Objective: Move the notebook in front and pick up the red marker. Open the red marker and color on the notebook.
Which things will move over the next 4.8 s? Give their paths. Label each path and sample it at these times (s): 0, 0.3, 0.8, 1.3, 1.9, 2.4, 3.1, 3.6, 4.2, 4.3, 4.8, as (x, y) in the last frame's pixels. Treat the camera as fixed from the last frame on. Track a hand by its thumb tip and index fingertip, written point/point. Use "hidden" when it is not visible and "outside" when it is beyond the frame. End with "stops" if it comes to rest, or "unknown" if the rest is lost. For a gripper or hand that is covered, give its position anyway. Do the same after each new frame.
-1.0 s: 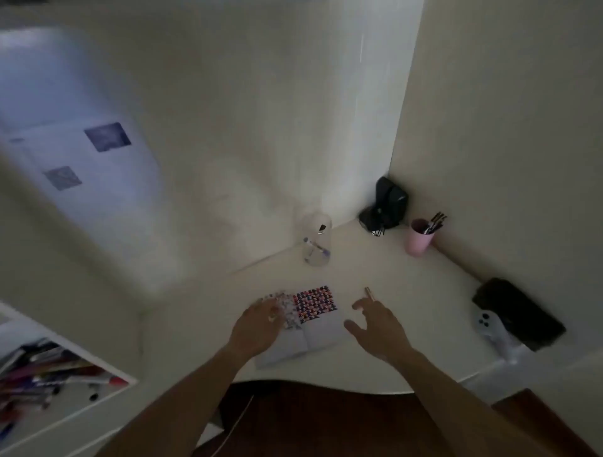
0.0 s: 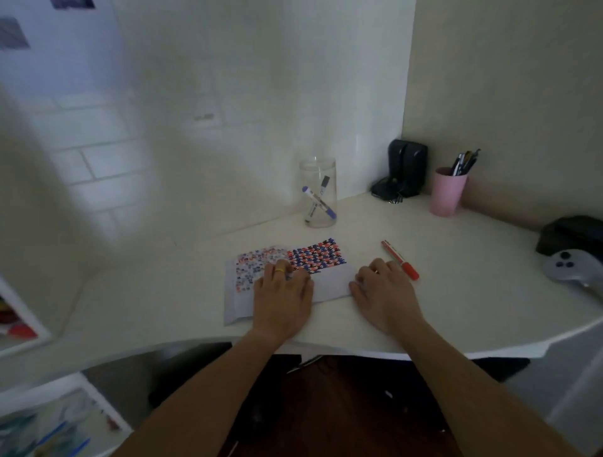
red marker with white barrel: (399, 258) (399, 258) (390, 248) (317, 230) (343, 233) (384, 212) (368, 255) (360, 257) stops
red marker cap: (411, 271) (411, 271) (360, 259) (315, 248) (303, 239) (284, 226) (299, 258) stops
left hand: (308, 281)/(302, 280) (304, 284)/(302, 282) (301, 284)/(303, 281) (301, 236)/(301, 241) (312, 242)/(311, 241) (284, 224)/(278, 246) (304, 261)/(308, 256) stops
right hand: (355, 282)/(364, 285) (355, 284)/(365, 287) (395, 262)/(387, 241) (311, 237)/(306, 230) (310, 226)/(313, 238) (347, 206)/(347, 217) (329, 260)/(329, 258) stops

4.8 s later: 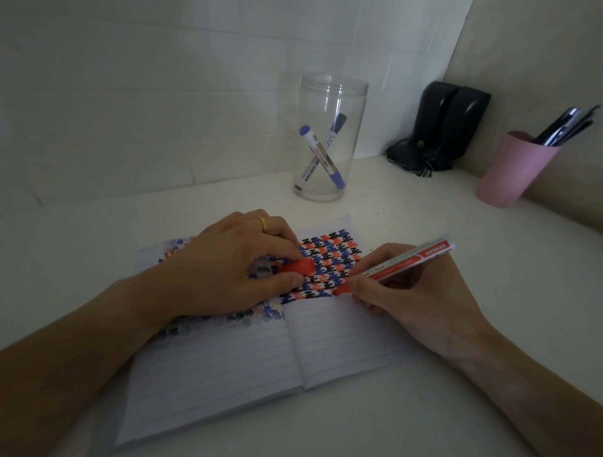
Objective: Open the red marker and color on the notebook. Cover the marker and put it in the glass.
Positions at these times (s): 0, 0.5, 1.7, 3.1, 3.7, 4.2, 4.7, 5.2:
red marker with white barrel: (395, 269) (401, 262) (381, 205) (315, 242) (363, 111) (336, 102) (327, 140) (327, 140)
red marker cap: (296, 268) (295, 269) (280, 202) (273, 180) (403, 19) (345, 41) (322, 89) (322, 89)
left hand: (306, 277)/(310, 263) (306, 276)/(310, 262) (285, 228)/(281, 207) (268, 173)/(280, 166) (252, 204)/(252, 203) (267, 214)/(267, 213) (270, 221)/(269, 215) (282, 251)/(283, 237)
right hand: (352, 282)/(353, 277) (359, 283)/(360, 280) (380, 206)/(361, 198) (320, 250)/(315, 222) (364, 113)/(396, 66) (357, 59)/(354, 47) (346, 112)/(344, 111) (354, 259)/(352, 251)

